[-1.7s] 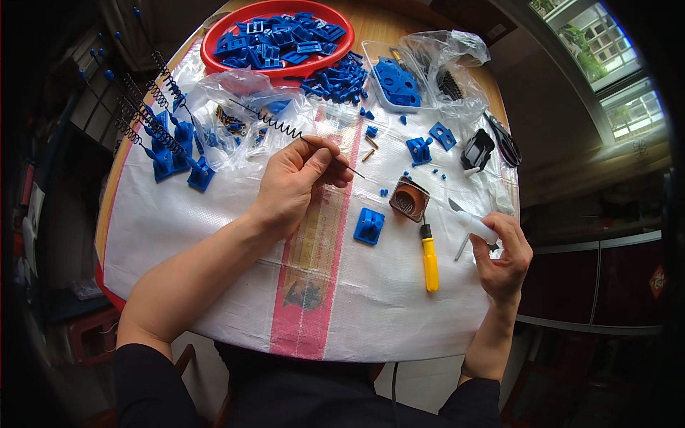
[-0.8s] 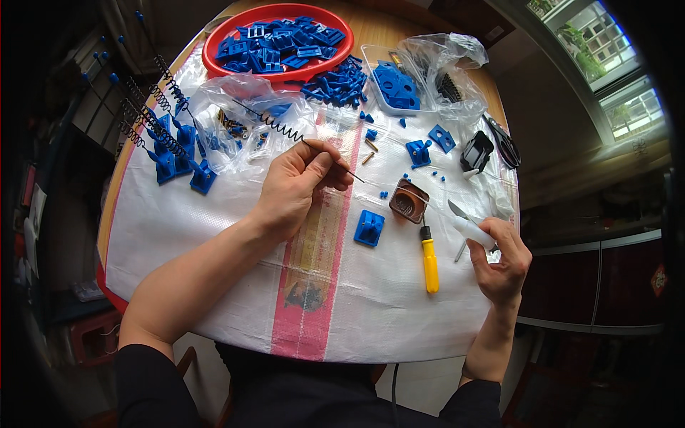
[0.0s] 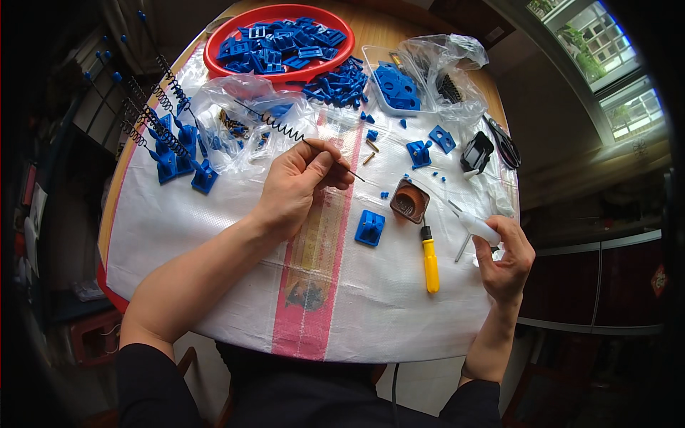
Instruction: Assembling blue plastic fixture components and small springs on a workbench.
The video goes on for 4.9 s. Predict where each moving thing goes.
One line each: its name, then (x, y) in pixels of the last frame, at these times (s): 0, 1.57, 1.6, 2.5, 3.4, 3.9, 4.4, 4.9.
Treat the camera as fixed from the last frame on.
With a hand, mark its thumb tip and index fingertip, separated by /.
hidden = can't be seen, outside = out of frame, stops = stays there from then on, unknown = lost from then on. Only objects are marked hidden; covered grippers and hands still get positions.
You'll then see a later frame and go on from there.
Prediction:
small white glue bottle: (478, 228) (500, 207) stops
right hand: (481, 235)/(490, 224) (487, 200)/(496, 198) (492, 203)/(500, 201) (433, 186)/(435, 186) (395, 227)/(390, 214) stops

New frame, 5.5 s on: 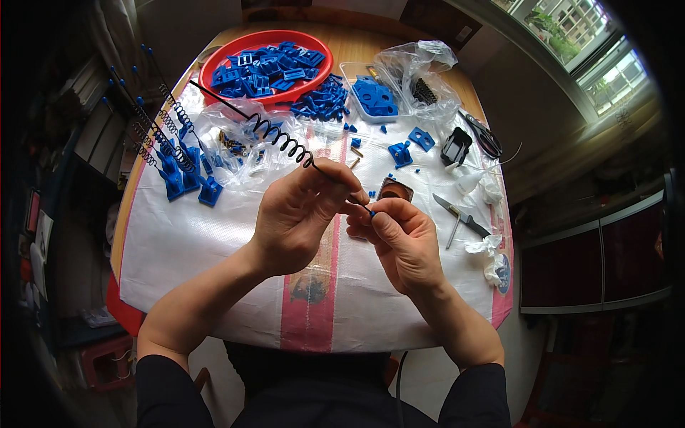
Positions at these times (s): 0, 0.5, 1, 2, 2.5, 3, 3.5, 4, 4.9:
black coiled wire antenna: (283, 141) (287, 147) (297, 158) (297, 175) (307, 172) (318, 168) (305, 165) (330, 190) (338, 177)
left hand: (345, 193)/(358, 187) (348, 197)/(359, 191) (347, 201)/(361, 199) (351, 208)/(364, 200) (352, 207)/(365, 200) (353, 208)/(367, 199) (349, 201)/(362, 194) (357, 216)/(375, 204) (361, 215)/(373, 203)

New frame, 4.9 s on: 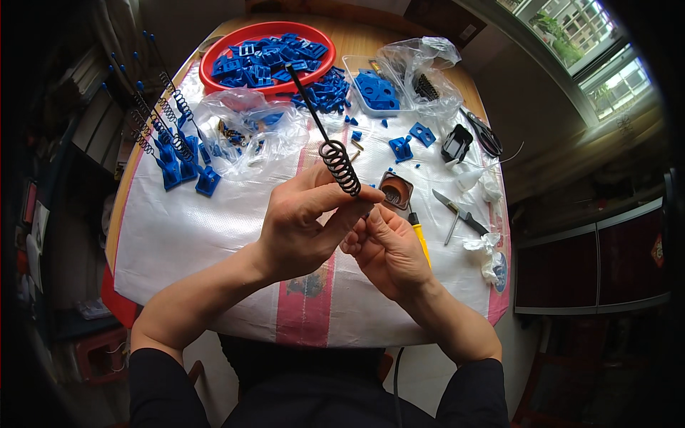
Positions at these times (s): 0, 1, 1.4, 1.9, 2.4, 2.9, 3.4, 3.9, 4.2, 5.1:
black coiled wire antenna: (339, 168) (366, 140) (383, 164) (396, 171) (387, 153) (376, 140) (336, 105) (299, 97) (303, 101) (335, 113)
tiny blue tip cap: hidden (359, 220) hidden hidden hidden (357, 218) (355, 207) (350, 198) stops
left hand: (361, 208)/(374, 195) (362, 205)/(376, 189) (361, 212)/(374, 195) (362, 218)/(375, 197) (361, 209)/(377, 193) (360, 202)/(375, 190) (351, 180)/(360, 171) (337, 167)/(348, 158) (337, 171)/(349, 163) (349, 176)/(362, 169)
right hand: (378, 208)/(362, 212) (373, 214)/(352, 218) (371, 220)/(355, 213) (369, 217)/(354, 214) (367, 217)/(352, 216) (369, 216)/(352, 214) (375, 213)/(352, 211) (488, 265)/(492, 254) (507, 248)/(510, 236) (491, 193)/(493, 192)

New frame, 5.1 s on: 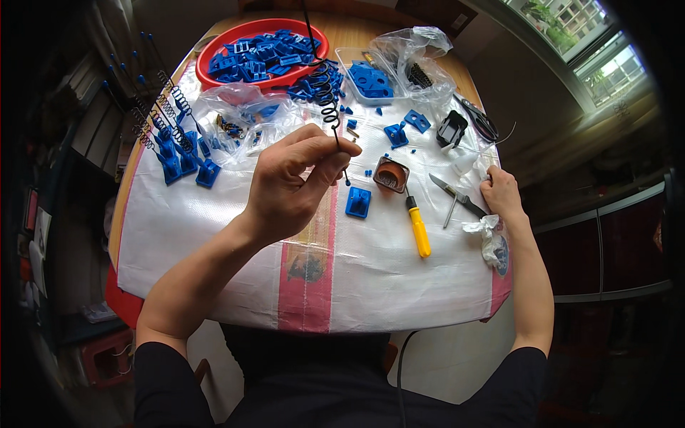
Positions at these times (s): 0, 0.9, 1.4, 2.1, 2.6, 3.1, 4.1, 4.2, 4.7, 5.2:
black coiled wire antenna: (326, 98) (321, 110) (314, 108) (332, 117) (347, 132) (347, 130) (307, 105) (306, 107) (311, 106) (320, 118)
tiny blue tip cap: (348, 183) (345, 181) (348, 181) (353, 191) (354, 193) (355, 194) (359, 190) (358, 190) (360, 189) (358, 203)
crumpled white tissue: (488, 235) (488, 235) (488, 235) (482, 234) (382, 210) (358, 209) (487, 240) (479, 242) (481, 244) (483, 246)
loose white tissue wad: (484, 169) (477, 189) stops
left hand: (343, 158)/(355, 151) (342, 164)/(353, 156) (341, 163)/(352, 155) (350, 173)/(359, 165) (357, 180)/(368, 171) (355, 181)/(366, 171) (337, 148)/(353, 149) (337, 147)/(353, 150) (338, 150)/(354, 147) (340, 165)/(356, 167)
right hand: (489, 178)/(490, 176) (519, 198)/(511, 196) (494, 194)/(494, 184) (485, 234)/(493, 232) (393, 213)/(400, 200) (365, 204)/(373, 190) (499, 233)/(500, 227) (496, 234)/(494, 226) (447, 216)/(451, 213) (361, 212)/(368, 203)

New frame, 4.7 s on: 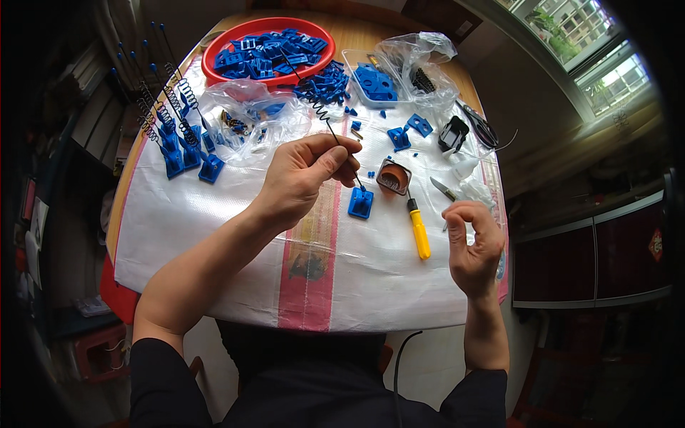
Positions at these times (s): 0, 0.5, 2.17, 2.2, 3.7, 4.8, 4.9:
black coiled wire antenna: (319, 106) (327, 117) (330, 129) (330, 128) (331, 127) (317, 137) (316, 136)
tiny blue tip cap: (364, 189) (362, 204) (363, 218) (363, 218) (361, 218) (372, 210) (369, 211)
left hand: (345, 150)/(359, 148) (346, 165)/(360, 168) (351, 182)/(360, 192) (351, 182)/(360, 192) (350, 182)/(360, 191) (339, 167)/(356, 166) (337, 167)/(353, 167)
right hand: (449, 218)/(452, 216) (364, 212)/(371, 204) (361, 221)/(370, 215) (361, 222)/(370, 215) (358, 223)/(369, 216) (371, 218)/(378, 215) (370, 218)/(377, 214)

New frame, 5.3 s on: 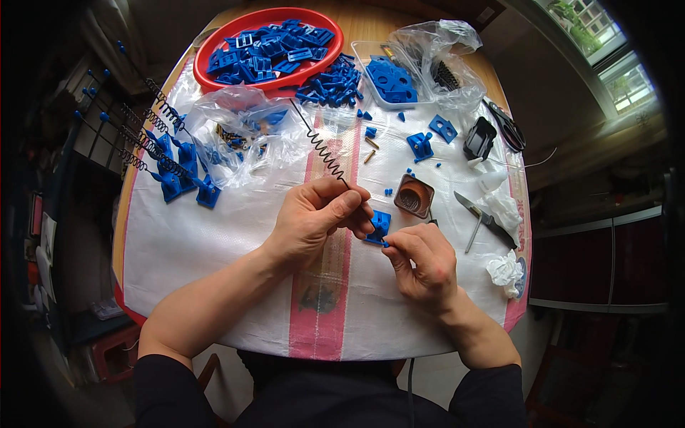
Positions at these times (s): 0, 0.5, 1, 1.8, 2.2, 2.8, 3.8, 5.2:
black coiled wire antenna: (326, 156) (324, 160) (316, 174) (322, 203) (327, 212) (324, 190) (323, 159) (330, 161)
left hand: (351, 194)/(365, 196) (353, 202)/(365, 201) (356, 211)/(370, 207) (366, 235)/(371, 227) (370, 243)/(375, 232) (363, 228)/(370, 224) (359, 209)/(370, 205) (362, 208)/(371, 207)

